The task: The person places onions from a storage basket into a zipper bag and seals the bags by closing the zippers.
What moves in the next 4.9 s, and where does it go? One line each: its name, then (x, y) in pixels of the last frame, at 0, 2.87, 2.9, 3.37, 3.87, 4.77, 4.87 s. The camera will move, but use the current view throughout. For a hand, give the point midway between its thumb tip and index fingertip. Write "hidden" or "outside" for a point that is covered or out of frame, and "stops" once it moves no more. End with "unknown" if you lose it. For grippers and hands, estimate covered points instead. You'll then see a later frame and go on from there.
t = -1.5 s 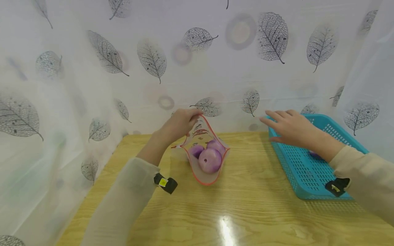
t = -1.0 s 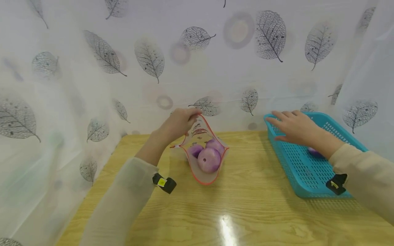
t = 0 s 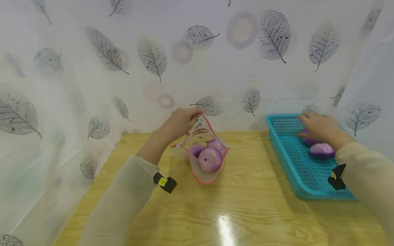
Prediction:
purple and white onion: (322, 151) hidden hidden hidden hidden (306, 134) (304, 133)

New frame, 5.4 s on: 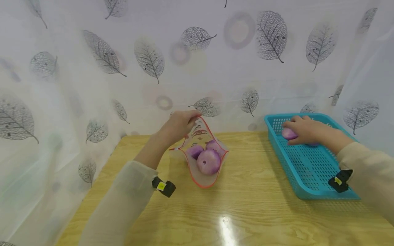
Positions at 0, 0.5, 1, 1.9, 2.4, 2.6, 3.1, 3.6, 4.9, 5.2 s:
purple and white onion: (292, 133) (281, 133) (265, 132) (230, 135) (207, 144) (205, 143) (198, 149) (199, 144) stops
right hand: (285, 136) (274, 136) (258, 136) (224, 139) (205, 154) (202, 150) (204, 140) (209, 140) (231, 131) (234, 129)

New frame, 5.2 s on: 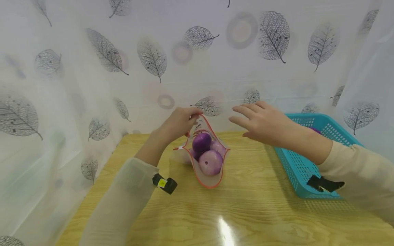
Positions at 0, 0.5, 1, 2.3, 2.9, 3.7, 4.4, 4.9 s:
right hand: (236, 128) (243, 123) (253, 120) (270, 119) (277, 115) (290, 114) (297, 117) (298, 123)

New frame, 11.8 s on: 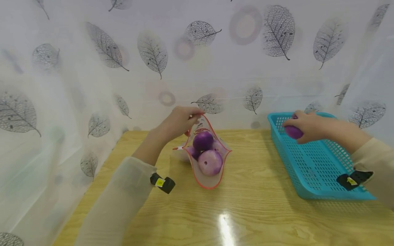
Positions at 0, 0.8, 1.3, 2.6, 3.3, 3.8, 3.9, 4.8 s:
deep purple onion: (297, 129) (275, 134) (265, 135) (215, 141) (209, 141) (211, 167) stops
right hand: (290, 135) (268, 141) (256, 142) (209, 149) (206, 145) (208, 144) (210, 144) (227, 144)

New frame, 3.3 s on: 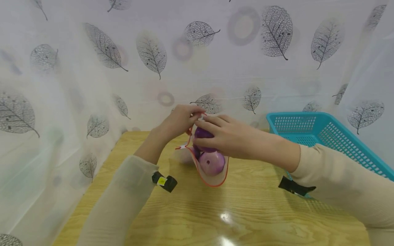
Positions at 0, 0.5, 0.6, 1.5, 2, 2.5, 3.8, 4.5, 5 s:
clear zipper bag with red rim: (204, 154) (206, 153) (206, 152) (205, 150) (205, 150) (203, 151) (200, 150) (201, 150) (202, 145)
deep purple onion: (207, 139) (209, 164) (209, 164) (209, 164) (209, 164) (209, 164) (209, 164) (209, 164) (199, 159)
left hand: (204, 114) (204, 113) (204, 113) (204, 113) (203, 113) (203, 113) (181, 120) (177, 147) (175, 142)
right hand: (205, 144) (207, 143) (209, 143) (226, 143) (227, 146) (224, 151) (228, 150) (228, 150) (233, 144)

